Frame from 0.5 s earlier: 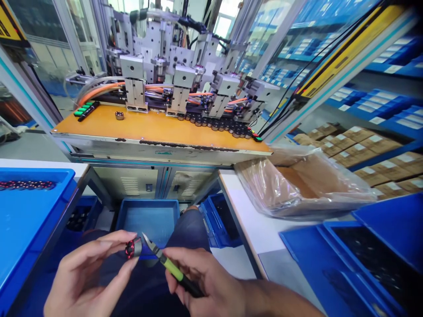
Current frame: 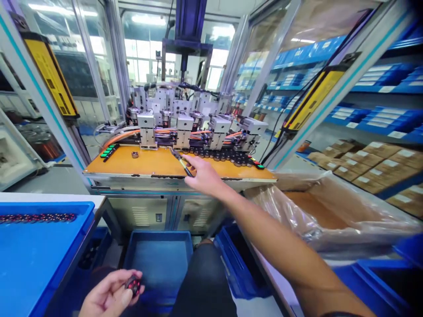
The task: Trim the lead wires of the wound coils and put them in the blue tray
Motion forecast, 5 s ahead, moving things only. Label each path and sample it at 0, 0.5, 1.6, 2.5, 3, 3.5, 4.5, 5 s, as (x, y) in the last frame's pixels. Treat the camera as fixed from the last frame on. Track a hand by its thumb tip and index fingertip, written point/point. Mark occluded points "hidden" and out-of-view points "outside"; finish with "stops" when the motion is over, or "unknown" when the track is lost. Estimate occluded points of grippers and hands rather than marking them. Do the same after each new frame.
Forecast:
green-handled wire cutters: (182, 163) (170, 163) (168, 158) (174, 159) stops
copper-wire wound coil: (135, 155) (135, 155) (135, 155) (144, 240) (162, 260) (165, 268) (169, 260) (172, 256)
right hand: (188, 181)/(181, 160) (172, 167)/(172, 163) (167, 163)/(169, 158) (167, 219)/(161, 209) (175, 263)/(171, 255) (182, 283)/(186, 284) (170, 269)/(173, 254) (175, 259)/(174, 251)

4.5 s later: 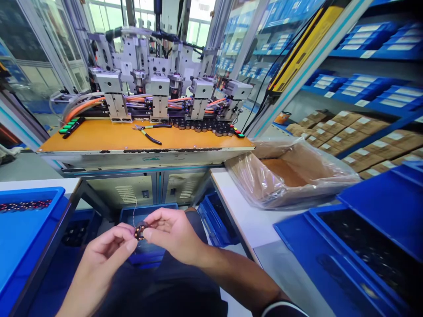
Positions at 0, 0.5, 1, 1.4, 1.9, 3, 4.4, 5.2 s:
copper-wire wound coil: (141, 232) (142, 228) (139, 234) (132, 239) (132, 246) (138, 261) (132, 267) (129, 282)
left hand: (135, 239)/(133, 245) (115, 229)/(121, 223) (138, 242)/(142, 227) (134, 245)/(134, 229) (135, 251)/(131, 232) (145, 272)/(140, 246) (135, 279)/(131, 254) (131, 306)/(137, 273)
right hand: (136, 241)/(143, 227) (139, 232)/(145, 223) (140, 234)/(142, 228) (143, 234)/(147, 232) (143, 238)/(149, 234) (128, 246)/(136, 249) (142, 266)/(145, 270) (148, 272)/(139, 263)

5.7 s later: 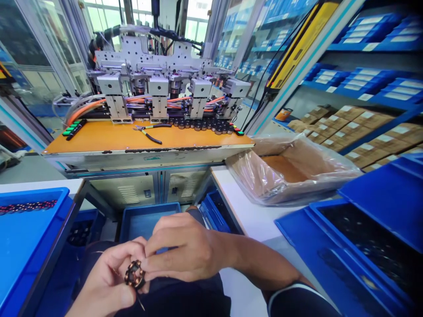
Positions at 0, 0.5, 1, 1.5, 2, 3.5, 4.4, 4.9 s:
copper-wire wound coil: (135, 275) (142, 256) (142, 249) (148, 258) (144, 244) (145, 241) (142, 247) (152, 234)
left hand: (135, 292)/(146, 260) (143, 273)/(139, 240) (142, 257)/(143, 243) (106, 287)/(132, 247) (142, 257)/(136, 249) (147, 257)/(127, 257) (141, 257)/(131, 257) (142, 252)/(134, 228)
right hand: (144, 281)/(145, 270) (153, 260)/(150, 257) (156, 251)/(152, 252) (160, 266)/(156, 263) (159, 249)/(155, 248) (161, 240)/(161, 246) (150, 257)/(154, 250) (154, 241)/(155, 227)

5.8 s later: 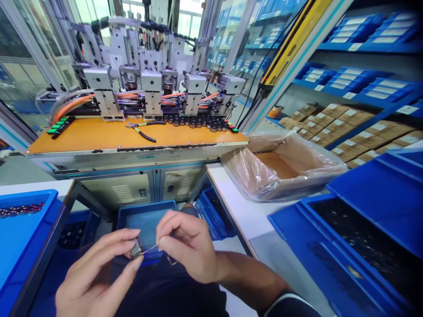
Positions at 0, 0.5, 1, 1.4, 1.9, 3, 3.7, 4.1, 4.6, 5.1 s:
green-handled wire cutters: (141, 129) (141, 129) (141, 129) (141, 129) (132, 128) (153, 263) (150, 270) (151, 270) (163, 261) (155, 275)
copper-wire wound coil: (135, 249) (134, 248) (132, 260) (120, 249) (87, 254) (105, 248) (113, 252) (112, 253) (114, 259) (120, 263)
left hand: (134, 260)/(135, 250) (130, 260)/(139, 250) (128, 266)/(127, 259) (119, 261)/(126, 256) (84, 266)/(86, 257) (102, 264)/(103, 257) (109, 267)/(112, 260) (109, 268)/(113, 261) (109, 271)/(88, 272) (108, 281)/(85, 272)
right hand: (158, 247)/(161, 247) (136, 260)/(144, 267) (140, 253)/(153, 254) (132, 212)/(143, 207) (126, 140)/(133, 131) (168, 293)/(139, 251) (166, 304)/(131, 266) (168, 302)/(142, 292) (172, 303)/(142, 252) outside/(136, 273)

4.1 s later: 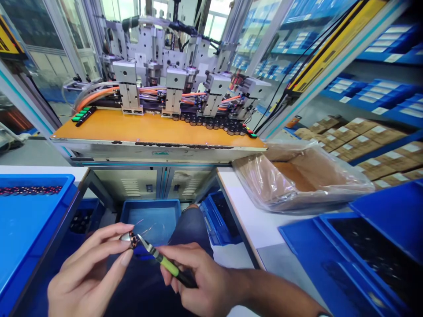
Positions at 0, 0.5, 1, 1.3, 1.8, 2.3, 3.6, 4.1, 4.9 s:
green-handled wire cutters: (164, 262) (177, 256) (169, 268) (167, 269) (165, 269) (171, 252) (171, 242) (167, 243) (166, 246)
copper-wire wound coil: (130, 240) (131, 246) (135, 250) (136, 251) (133, 251) (113, 254) (122, 241) (123, 237) (123, 236)
left hand: (125, 254)/(131, 247) (124, 257)/(110, 254) (122, 266)/(106, 254) (123, 267)/(111, 253) (122, 267)/(109, 255) (106, 258)/(100, 231) (116, 247)/(110, 229) (126, 248)/(117, 228) (127, 246)/(116, 223)
right hand: (180, 296)/(155, 281) (185, 297)/(158, 243) outside/(151, 263) outside/(151, 274) outside/(163, 297) (180, 287)/(157, 242) (180, 280)/(162, 248) (177, 279)/(160, 247) (176, 284)/(158, 245)

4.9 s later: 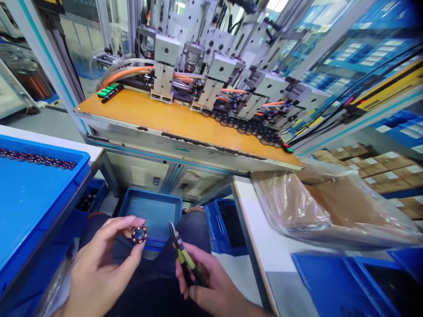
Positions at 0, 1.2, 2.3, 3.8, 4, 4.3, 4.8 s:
green-handled wire cutters: (184, 255) (160, 111) (136, 89) hidden hidden hidden hidden
copper-wire wound coil: (139, 234) outside hidden hidden hidden hidden hidden
bare metal stator core: hidden hidden hidden hidden hidden (379, 233) (401, 284)
left hand: (141, 245)/(134, 219) outside/(8, 210) unknown
right hand: (188, 299)/(170, 248) (166, 124)/(160, 109) (160, 157)/(160, 141) (422, 308)/(404, 297) outside/(416, 293) outside outside

